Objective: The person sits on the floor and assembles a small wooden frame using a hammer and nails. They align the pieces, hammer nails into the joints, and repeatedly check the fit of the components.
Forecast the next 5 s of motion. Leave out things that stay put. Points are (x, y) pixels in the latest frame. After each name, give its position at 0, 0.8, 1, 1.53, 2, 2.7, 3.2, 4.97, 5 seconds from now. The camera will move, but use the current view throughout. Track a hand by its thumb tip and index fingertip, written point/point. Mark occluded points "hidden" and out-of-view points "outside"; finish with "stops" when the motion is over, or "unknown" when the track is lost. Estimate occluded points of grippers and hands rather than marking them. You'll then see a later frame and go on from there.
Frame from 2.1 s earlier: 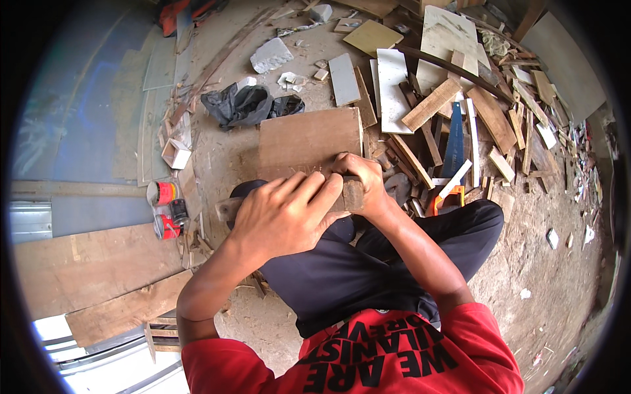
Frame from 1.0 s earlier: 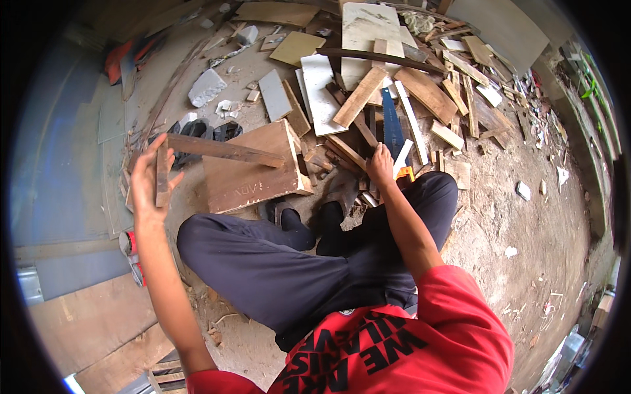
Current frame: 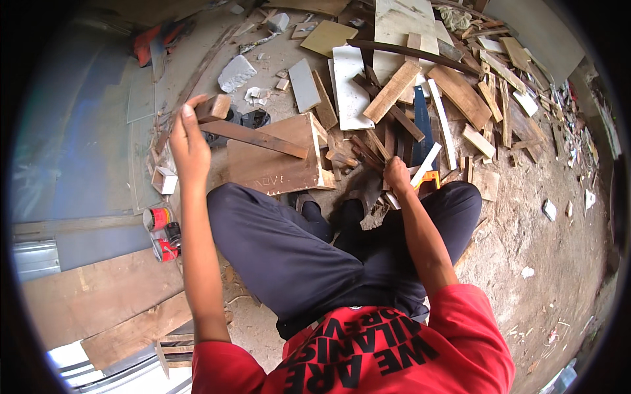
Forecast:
L-shaped wooden frame piece: (227, 130) (223, 155) (215, 167) (220, 168) (229, 161) (253, 140) (247, 127) (203, 172) (201, 169)
thin light wooden stick with white tip: (380, 147) (380, 133) (376, 128) (373, 140) (375, 139) (382, 150) stops
short white-faced wooden strip: (426, 164) (426, 164) (426, 164) (426, 164) (426, 164) (424, 158) (338, 107) (198, 158) (197, 153)
left hand: (187, 107)/(204, 98) (196, 130)/(189, 117) (186, 145)/(180, 134) (186, 145)/(181, 135) (190, 138)/(182, 128) (229, 98)/(218, 82) (260, 81)/(246, 63) (199, 141)/(201, 123) (198, 140)/(201, 123)
right hand: (388, 163)/(392, 163) (390, 159)/(397, 156) (385, 155)/(392, 148) (378, 174)/(383, 165) (386, 163)/(404, 151) (416, 156)/(429, 156) (351, 113)/(363, 94) (217, 168)/(219, 127) (218, 168)/(220, 127)

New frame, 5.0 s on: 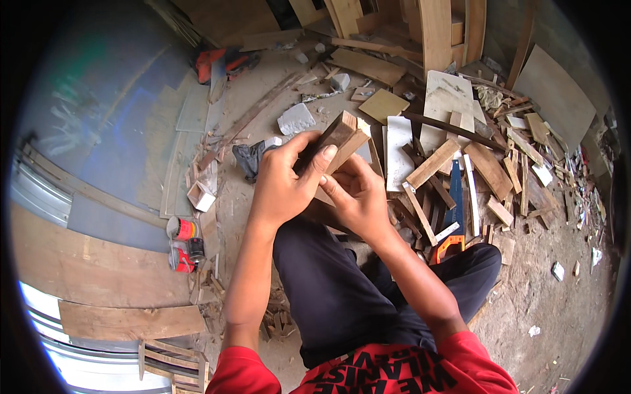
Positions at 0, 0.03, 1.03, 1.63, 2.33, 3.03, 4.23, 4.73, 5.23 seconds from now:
L-shaped wooden frame piece: (317, 172) (317, 169) (307, 187) (322, 177) (319, 175) (264, 175) (256, 153) (261, 142) (256, 148)
long dark wooden bar: hidden hidden hidden hidden (436, 223) (405, 162) (335, 151) stops
thin light wooden stick with white tip: (420, 213) (420, 213) (420, 213) (420, 213) (426, 213) (392, 232) stops
short white-faced wooden strip: (345, 153) (345, 149) (465, 216) (458, 222) (458, 222) (458, 222) (458, 222) hidden hidden
left hand: (330, 145)/(325, 135) (330, 145)/(325, 135) (318, 140)/(307, 125) (330, 138)/(319, 124) (341, 127)/(329, 115) (296, 120)/(283, 103) (324, 126)/(315, 113) (331, 120)/(322, 107) (324, 129)/(318, 114)
right hand: (321, 176)/(329, 145) (321, 177)/(330, 146) (456, 220)/(462, 223) (432, 214)/(435, 211) (433, 210)/(428, 219) (387, 176)/(394, 163) (328, 137)/(334, 115) (333, 132)/(335, 108) (330, 141)/(335, 117)

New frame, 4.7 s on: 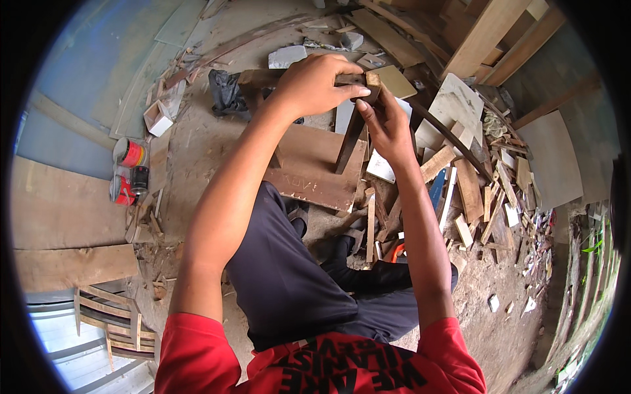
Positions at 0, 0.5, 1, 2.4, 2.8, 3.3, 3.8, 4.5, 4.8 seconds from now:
L-shaped wooden frame piece: (261, 83) (253, 89) (251, 91) (250, 94) (254, 92) (252, 93) (253, 90) (251, 93) (249, 94)
long dark wooden bar: (355, 128) (353, 129) (352, 134) (354, 137) (356, 137) (355, 140) stops
left hand: (364, 92)/(355, 70) (354, 99)/(350, 76) (356, 107)/(350, 77) (357, 109)/(351, 79) (361, 110)/(353, 80) (366, 108)/(362, 82) (367, 106)/(363, 74) (367, 108)/(362, 82) (359, 107)/(359, 82)
right hand: (358, 105)/(369, 78) (349, 114)/(364, 87) (349, 119)/(363, 90) (352, 120)/(366, 90) (354, 122)/(368, 92) (350, 125)/(376, 90) (346, 123)/(375, 87) (353, 120)/(364, 85) (354, 117)/(365, 88)

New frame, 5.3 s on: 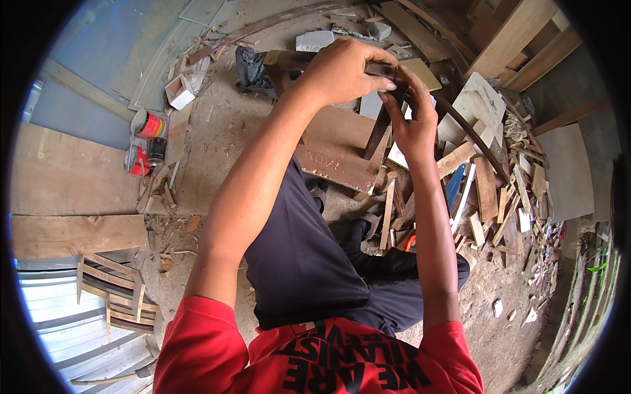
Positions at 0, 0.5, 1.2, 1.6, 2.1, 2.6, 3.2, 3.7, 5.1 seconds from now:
L-shaped wooden frame piece: (282, 64) (280, 64) (285, 60) (283, 61) (283, 61) (284, 58) (348, 121) (342, 149) (348, 151)
long dark wooden bar: (383, 120) (382, 120) (383, 120) (382, 120) (381, 116) (383, 116) (431, 99) (383, 124) (384, 121)
left hand: (390, 85)/(391, 63) (387, 83)/(387, 60) (388, 86)/(389, 60) (394, 89)/(388, 63) (395, 89)/(389, 65) (390, 89)/(386, 61) (371, 66)/(367, 47) (332, 118)/(328, 101) (323, 127)/(322, 112)
right hand: (384, 96)/(404, 68) (381, 96)/(404, 70) (380, 97)/(401, 73) (381, 95)/(404, 72) (369, 112)/(395, 82) (377, 119)/(391, 98) (417, 106)/(420, 69) (382, 130)/(369, 103) (366, 128)/(352, 104)

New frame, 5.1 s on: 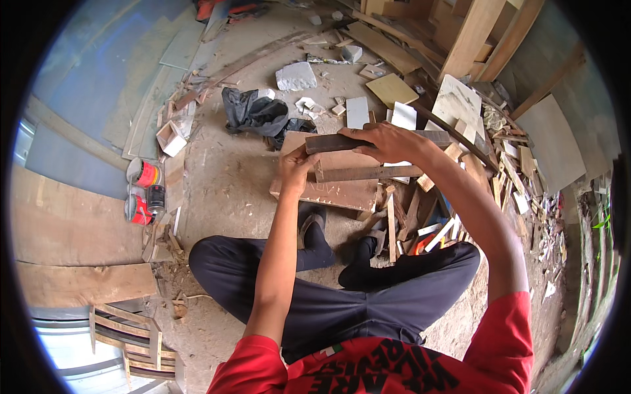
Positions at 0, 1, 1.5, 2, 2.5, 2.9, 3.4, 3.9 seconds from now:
L-shaped wooden frame piece: (345, 174) (345, 173) (350, 173) (357, 172) (359, 173) (346, 173) (335, 175) (330, 176)
long dark wooden bar: (375, 141) (376, 138) (382, 141) (377, 140) (377, 143) (381, 136) (338, 154) (330, 158)
left hand: (319, 156)/(315, 142) (300, 131)/(301, 119) (314, 131)/(318, 136) (307, 132)/(311, 138) (310, 135)/(315, 139) (320, 162)/(318, 156) (325, 180)/(316, 172) (304, 169)/(289, 161)
right hand: (359, 150)/(343, 130) (358, 147)/(341, 129) (362, 144)/(351, 118) (421, 212)/(415, 218) (428, 140)/(420, 145) (424, 144)/(423, 147) (371, 141)/(370, 143) (347, 130)/(356, 138)

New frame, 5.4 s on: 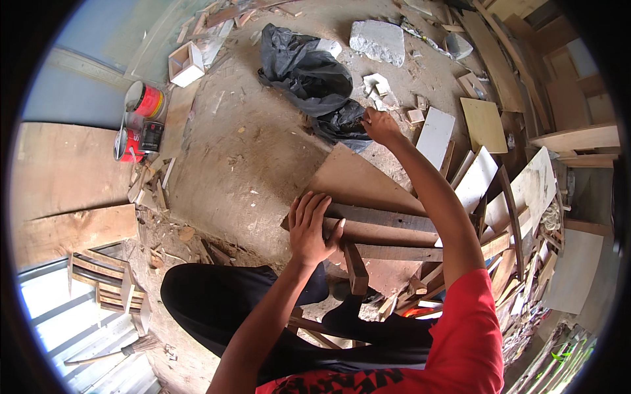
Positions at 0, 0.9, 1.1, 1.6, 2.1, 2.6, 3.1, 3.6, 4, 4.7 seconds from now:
long dark wooden bar: (380, 219) (367, 228) (366, 226) (367, 223) (365, 223) (381, 221) (377, 223) stops
black plastic bag: (306, 74) (298, 78) (301, 73) (303, 71) (301, 73) (321, 86) stops
right hand: (362, 121)/(368, 117) (327, 104)/(326, 98) (332, 107)/(330, 100) (335, 105)/(328, 97) (336, 110)/(326, 93) (363, 119)/(354, 94) (352, 122)/(349, 116) (353, 130)/(347, 126) (356, 125)/(354, 118) (355, 122)/(354, 117)

